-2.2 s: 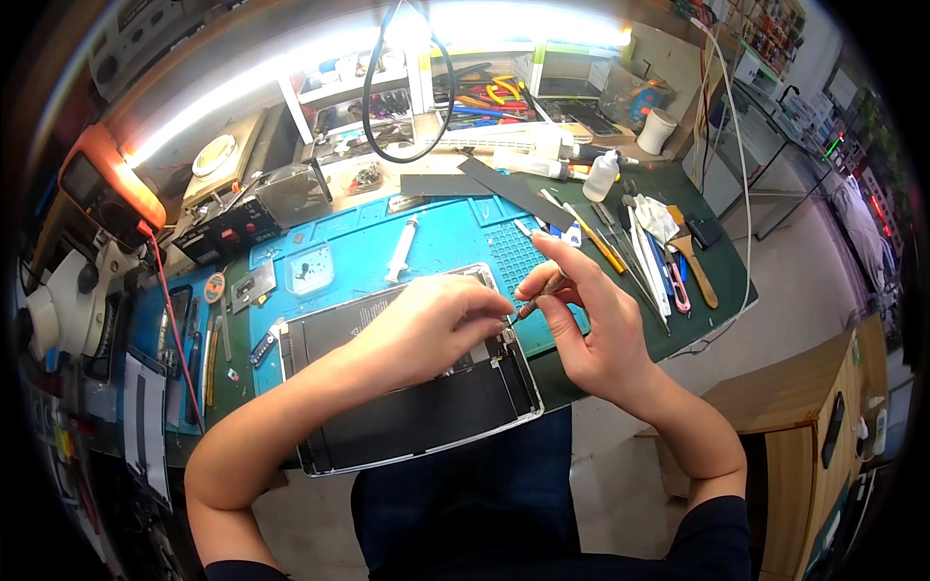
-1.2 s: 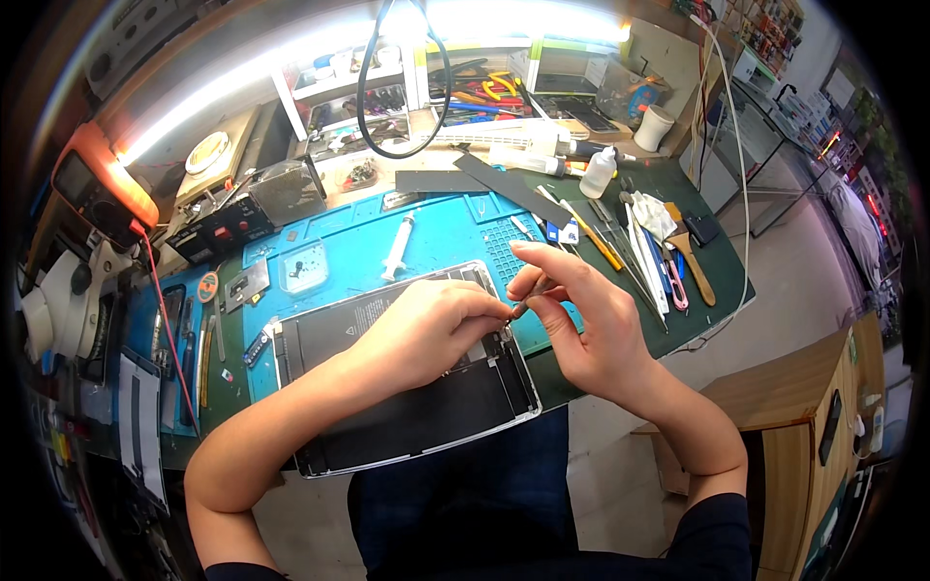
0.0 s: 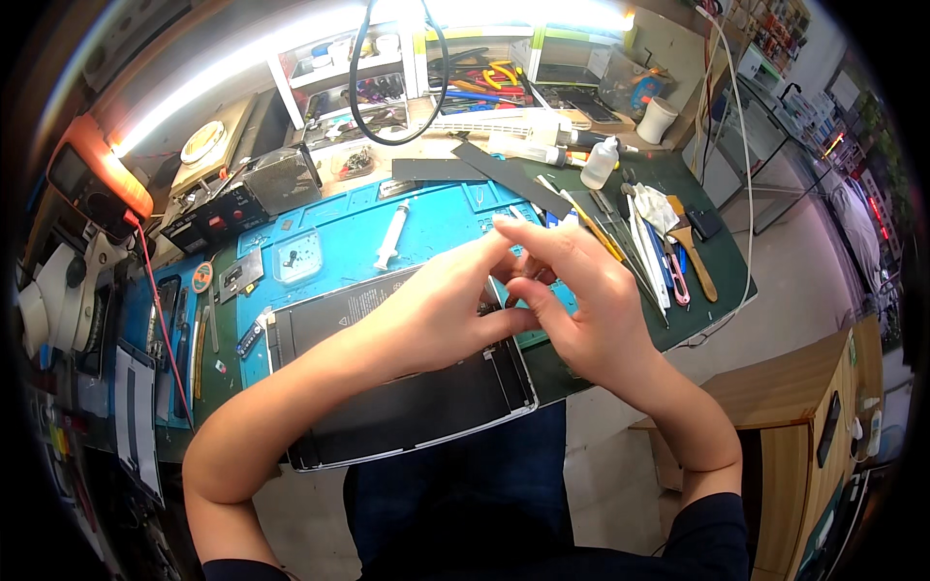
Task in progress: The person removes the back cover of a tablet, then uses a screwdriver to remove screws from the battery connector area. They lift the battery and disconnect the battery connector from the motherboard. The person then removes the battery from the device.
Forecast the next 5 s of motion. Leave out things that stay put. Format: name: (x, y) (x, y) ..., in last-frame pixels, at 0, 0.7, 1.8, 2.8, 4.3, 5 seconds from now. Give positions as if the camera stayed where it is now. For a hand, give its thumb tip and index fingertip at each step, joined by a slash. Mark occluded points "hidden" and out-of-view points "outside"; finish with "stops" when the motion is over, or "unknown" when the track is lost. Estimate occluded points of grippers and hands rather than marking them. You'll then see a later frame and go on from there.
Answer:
precision screwdriver: (523, 285) (543, 283) (534, 298) (528, 295) (565, 256) hidden
left hand: (519, 309)/(514, 274) (496, 313)/(490, 303) (474, 311)/(470, 297) (489, 330)/(486, 320) (361, 248)/(361, 231) (256, 393)/(252, 373)
right hand: (520, 294)/(499, 222) (546, 281)/(544, 202) (527, 300)/(506, 243) (528, 305)/(497, 242) (567, 272)/(561, 242) (588, 265)/(582, 248)

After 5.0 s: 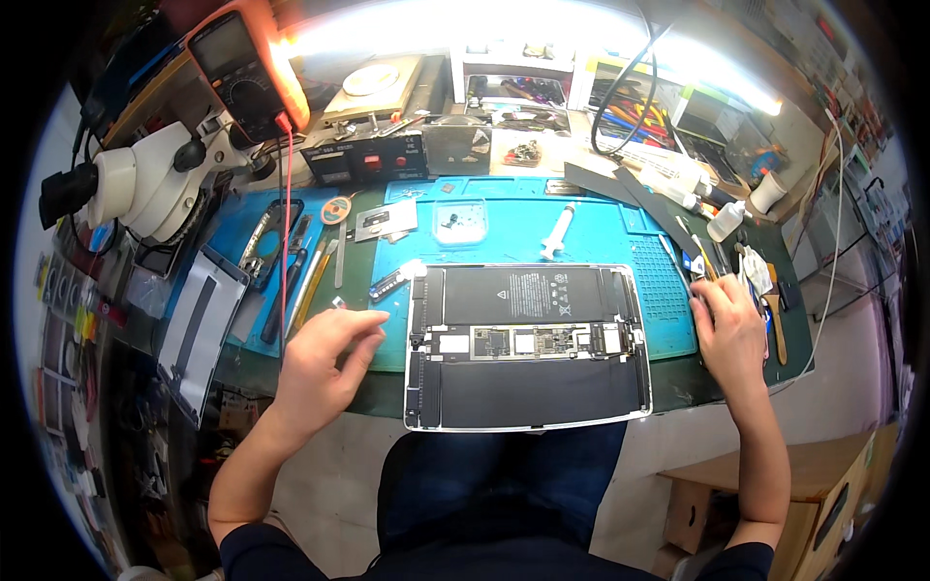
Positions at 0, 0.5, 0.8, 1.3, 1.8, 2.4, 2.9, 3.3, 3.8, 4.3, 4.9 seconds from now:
left hand: (375, 339)/(381, 318) (445, 333)/(462, 294) (441, 334)/(468, 292) (437, 332)/(458, 292) (435, 337)/(460, 301) (426, 352)/(431, 341) (429, 361)/(428, 352) (420, 356)/(438, 331) (417, 374)/(441, 324) (419, 349)/(446, 298) (421, 351)/(443, 297)

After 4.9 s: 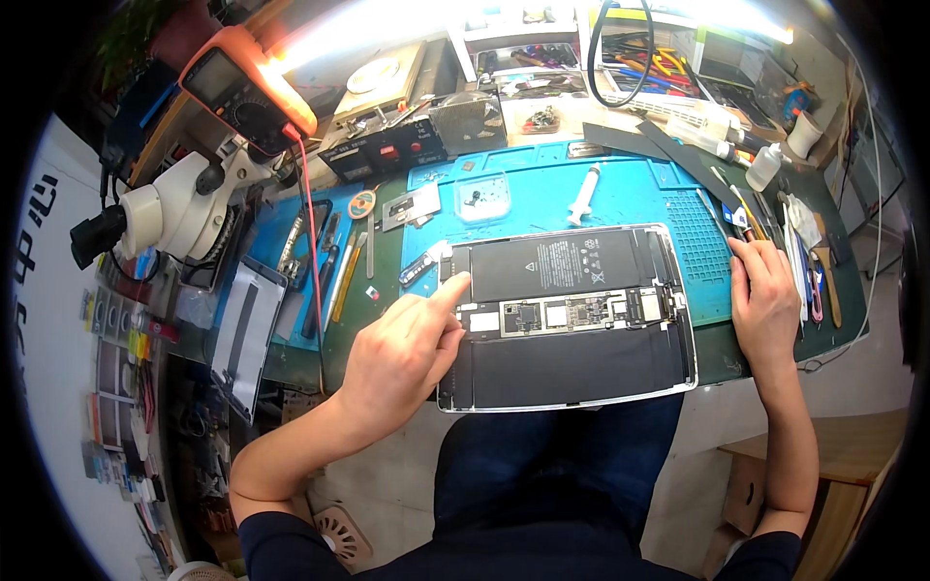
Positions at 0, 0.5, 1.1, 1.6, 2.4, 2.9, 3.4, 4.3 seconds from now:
left hand: (454, 332)/(468, 276) (430, 323)/(445, 270) (450, 339)/(462, 277) (440, 327)/(476, 293) (435, 205)/(427, 156) (457, 171)/(452, 132) (448, 297)/(451, 282) (448, 325)/(448, 314)

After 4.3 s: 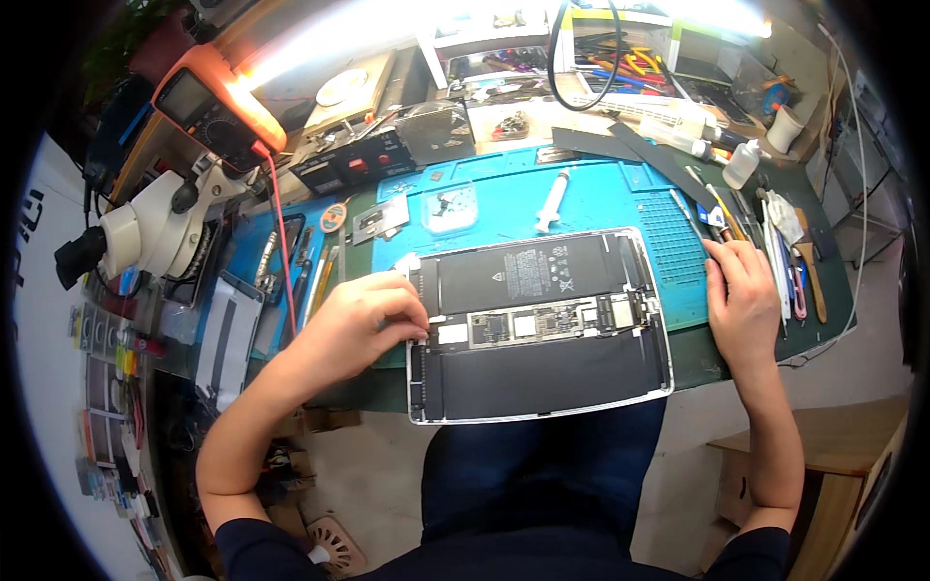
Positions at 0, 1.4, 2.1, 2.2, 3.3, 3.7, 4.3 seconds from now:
opened tablet with exposed battery: (536, 322) (539, 323) (531, 404) (534, 409) (525, 363) stops
thin metal pry knife: hidden (749, 273) (749, 273) (749, 273) (645, 299) (627, 299) (604, 293)
left hand: (419, 337)/(418, 327) (498, 389)/(557, 416) (436, 382)/(466, 381) (439, 378)/(468, 381) (458, 294)/(466, 267) (530, 314)/(568, 285) (535, 297)/(537, 283)

